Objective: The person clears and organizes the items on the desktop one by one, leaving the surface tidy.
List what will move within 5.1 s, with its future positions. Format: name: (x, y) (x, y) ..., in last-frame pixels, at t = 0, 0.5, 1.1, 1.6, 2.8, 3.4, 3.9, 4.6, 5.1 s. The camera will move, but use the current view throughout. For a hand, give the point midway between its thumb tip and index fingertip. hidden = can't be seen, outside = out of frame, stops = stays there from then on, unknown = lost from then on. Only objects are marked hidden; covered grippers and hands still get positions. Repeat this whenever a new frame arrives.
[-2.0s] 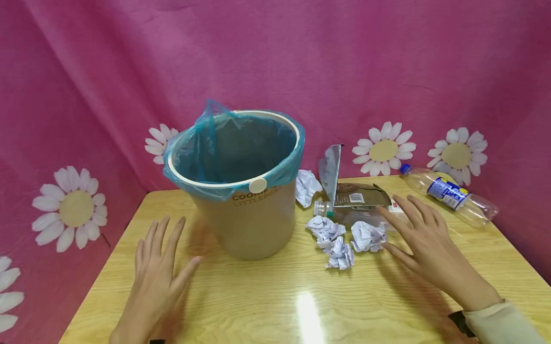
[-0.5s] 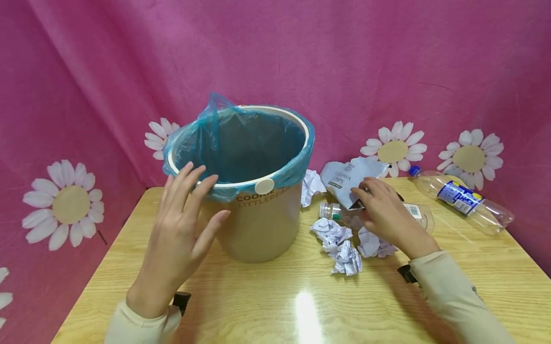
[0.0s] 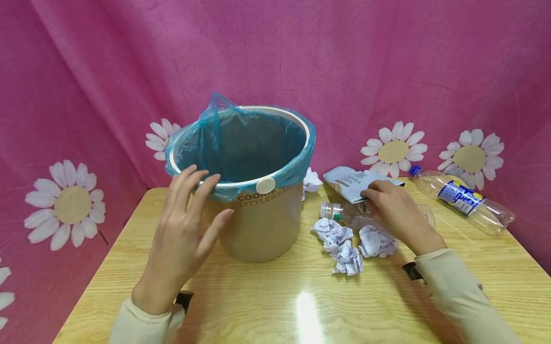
brown and pale blue chip bag: (360, 191) (364, 194) (372, 180) (382, 172) (399, 155) (409, 145) (409, 128) (379, 105) (352, 90)
right hand: (364, 199) (375, 189) (389, 175) (405, 166) (439, 151) (458, 146) (470, 136) (446, 108) (413, 90)

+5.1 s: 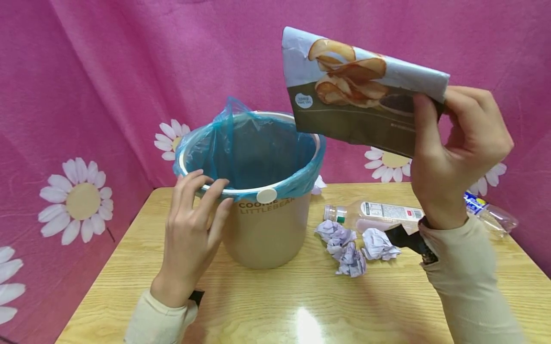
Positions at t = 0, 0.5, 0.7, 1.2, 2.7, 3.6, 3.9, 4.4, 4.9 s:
brown and pale blue chip bag: (362, 94) (321, 103) (303, 106) (267, 129) (265, 183) stops
right hand: (418, 95) (372, 96) (353, 95) (309, 98) (345, 154) (364, 179) (364, 186) (361, 197) (360, 207)

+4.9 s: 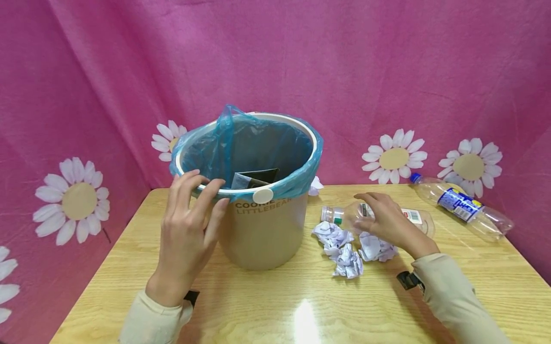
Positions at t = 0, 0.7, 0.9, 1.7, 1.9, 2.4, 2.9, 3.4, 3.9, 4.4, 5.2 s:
clear bottle with white cap and green band: (378, 219) (380, 215) (381, 214) (386, 209) (386, 204) (391, 193) (395, 186) (395, 183) (392, 178) (392, 168) (388, 154)
right hand: (354, 207) (357, 207) (358, 206) (366, 200) (369, 196) (379, 183) (388, 173) (389, 173) (392, 173) (400, 165) (396, 151)

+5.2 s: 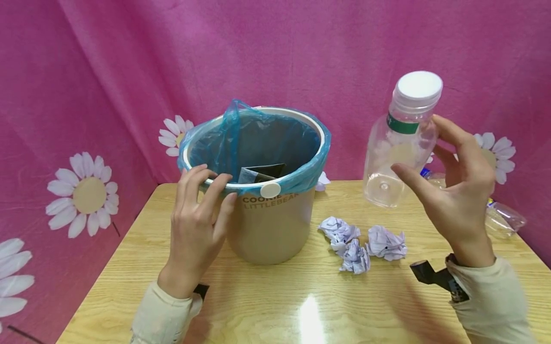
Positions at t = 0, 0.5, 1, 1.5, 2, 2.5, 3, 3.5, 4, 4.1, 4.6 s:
clear bottle with white cap and green band: (399, 148) (395, 133) (405, 113) (409, 84) (385, 67) (321, 88) (297, 123) (272, 164) stops
right hand: (407, 146) (406, 131) (418, 111) (436, 76) (419, 56) (342, 77) (312, 111) (323, 125) (340, 146) (343, 149) (363, 160)

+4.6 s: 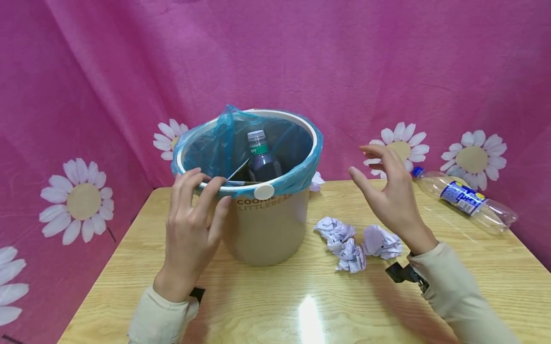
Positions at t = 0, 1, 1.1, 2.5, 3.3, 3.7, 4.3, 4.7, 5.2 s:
Pepsi bottle with blue cap: (463, 198) (463, 198) (463, 198) (456, 202) (453, 201) (449, 193) (440, 182) (433, 176) (427, 171)
right hand: (355, 160) (405, 161) (410, 163) (438, 192) (435, 191) (433, 183) (429, 173) (423, 168) (419, 160)

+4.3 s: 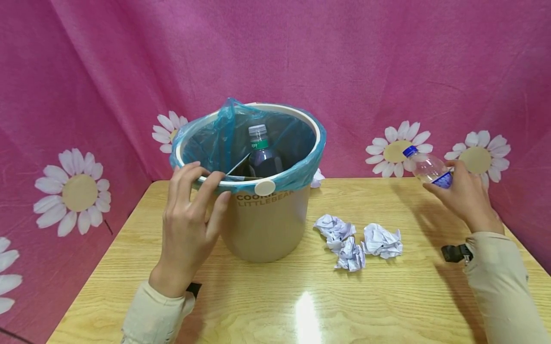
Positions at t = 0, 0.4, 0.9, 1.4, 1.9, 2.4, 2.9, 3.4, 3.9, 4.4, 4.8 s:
Pepsi bottle with blue cap: (447, 183) (440, 176) (436, 170) (433, 163) (427, 161) (420, 162) (415, 164) (405, 159) (397, 142) (385, 114) (356, 98)
right hand: (433, 173) (427, 167) (423, 159) (420, 153) (422, 149) (422, 147) (424, 147) (428, 146) (429, 133) (428, 102) (399, 84)

